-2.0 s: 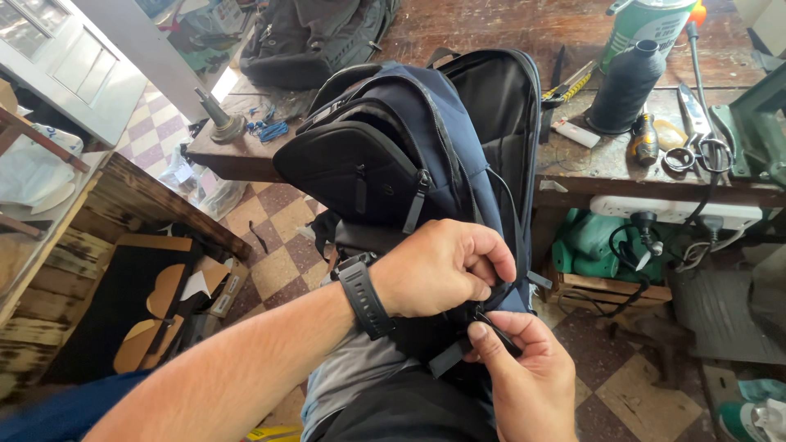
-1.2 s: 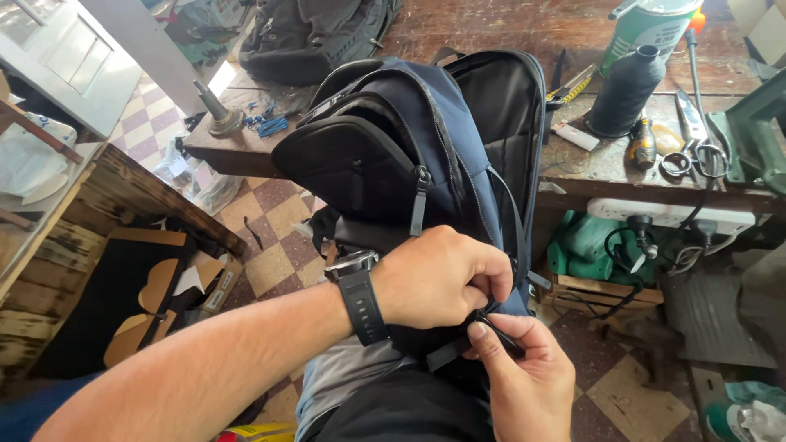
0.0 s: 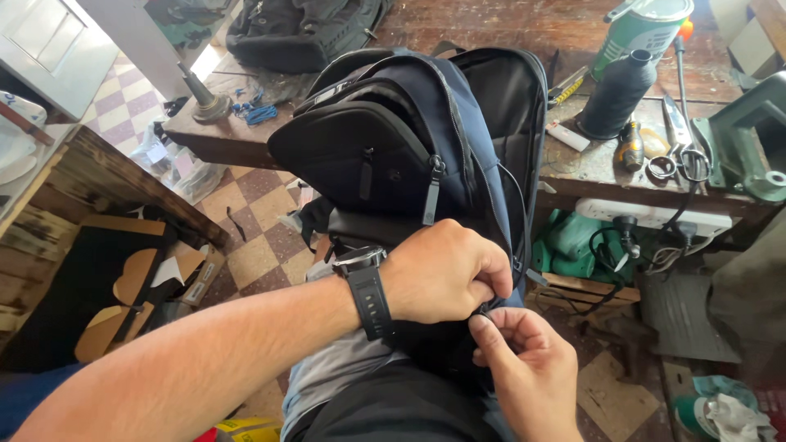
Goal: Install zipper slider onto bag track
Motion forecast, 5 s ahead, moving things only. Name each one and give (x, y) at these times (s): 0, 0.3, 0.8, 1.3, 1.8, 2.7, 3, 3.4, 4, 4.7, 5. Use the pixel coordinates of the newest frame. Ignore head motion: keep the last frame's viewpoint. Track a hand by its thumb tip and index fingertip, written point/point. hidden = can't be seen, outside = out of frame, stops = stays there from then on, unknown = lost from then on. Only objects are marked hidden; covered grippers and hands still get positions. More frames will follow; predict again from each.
left hand: (481, 285)/(504, 295) (478, 283)/(504, 291) (478, 285)/(500, 293) (475, 281)/(505, 291) (477, 284)/(503, 293) (483, 290)/(508, 289) (496, 292)/(510, 289) (486, 270)/(518, 279) (487, 272)/(520, 277) (487, 270)/(519, 272) (491, 280)/(522, 289)
right hand: (477, 320)/(483, 328) (482, 318)/(478, 325) (475, 319)/(476, 320) (479, 314)/(477, 323) (476, 316)/(475, 317) (485, 313)/(479, 317) (483, 311)/(479, 313) (488, 311)/(480, 311) stops

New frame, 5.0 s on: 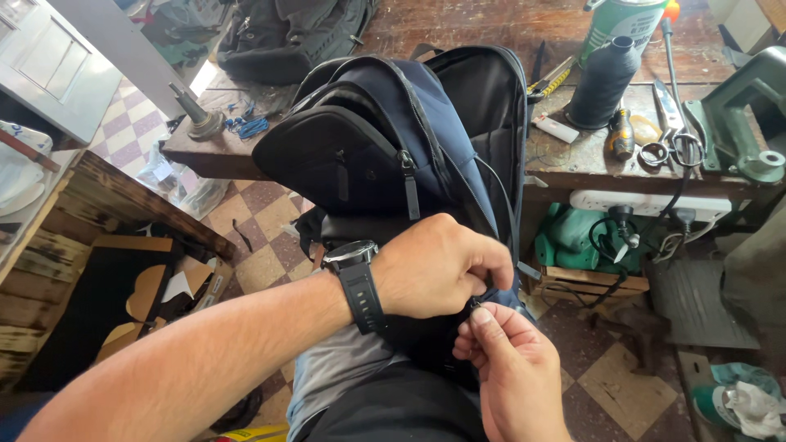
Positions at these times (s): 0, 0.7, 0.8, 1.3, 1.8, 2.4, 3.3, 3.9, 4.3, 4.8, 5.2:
left hand: (473, 280)/(504, 288) (469, 282)/(495, 289) (469, 281)/(496, 288) (478, 279)/(493, 286) (465, 284)/(492, 289) (470, 280)/(489, 289) (475, 300)/(470, 305) (476, 290)/(500, 297) (470, 284)/(501, 287) (463, 284)/(490, 288) (467, 277)/(490, 291)
right hand: (479, 313)/(470, 315) (478, 315)/(470, 318) (478, 315)/(470, 320) (476, 319)/(470, 320) (480, 315)/(474, 319) (476, 314)/(467, 315) (500, 326)/(483, 319) (480, 317)/(475, 321) stops

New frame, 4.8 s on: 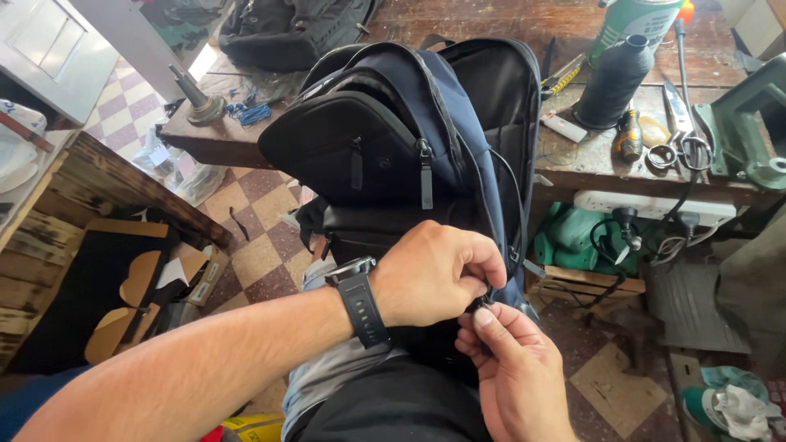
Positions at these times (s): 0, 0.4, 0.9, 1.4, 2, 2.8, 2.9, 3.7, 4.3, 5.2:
left hand: (470, 282)/(498, 287) (474, 275)/(497, 290) (486, 284)/(503, 288) (481, 281)/(506, 281) (484, 283)/(502, 287) (476, 288)/(498, 288) (473, 289)/(496, 288) (468, 286)/(493, 289) (473, 288)/(493, 300) (475, 297)/(485, 304)
right hand: (480, 315)/(477, 313) (483, 314)/(476, 312) (486, 316)/(477, 316) (485, 315)/(479, 316) (485, 311)/(480, 315) (477, 312)/(484, 324) (475, 311)/(481, 324) (472, 314)/(468, 320) (474, 313)/(468, 317) (493, 317)/(499, 307)

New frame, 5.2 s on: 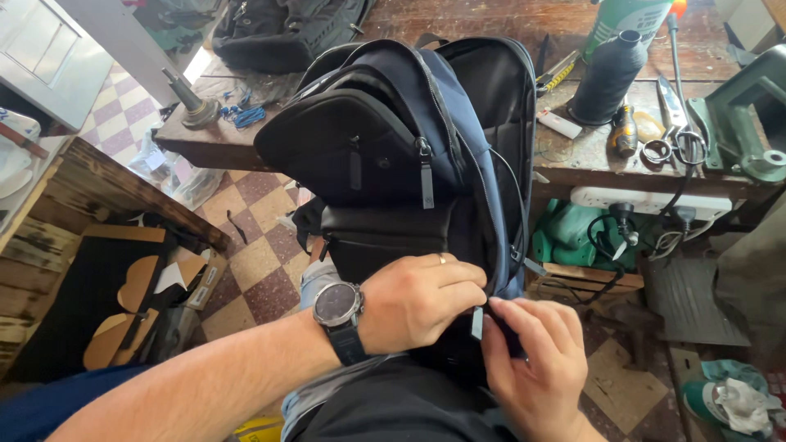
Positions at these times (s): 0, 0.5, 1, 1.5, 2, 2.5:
right hand: (490, 314)/(496, 303) (495, 299)/(493, 294) (515, 293)/(500, 302) (516, 305)/(521, 300) (514, 283)/(504, 285) (504, 287)/(508, 286)

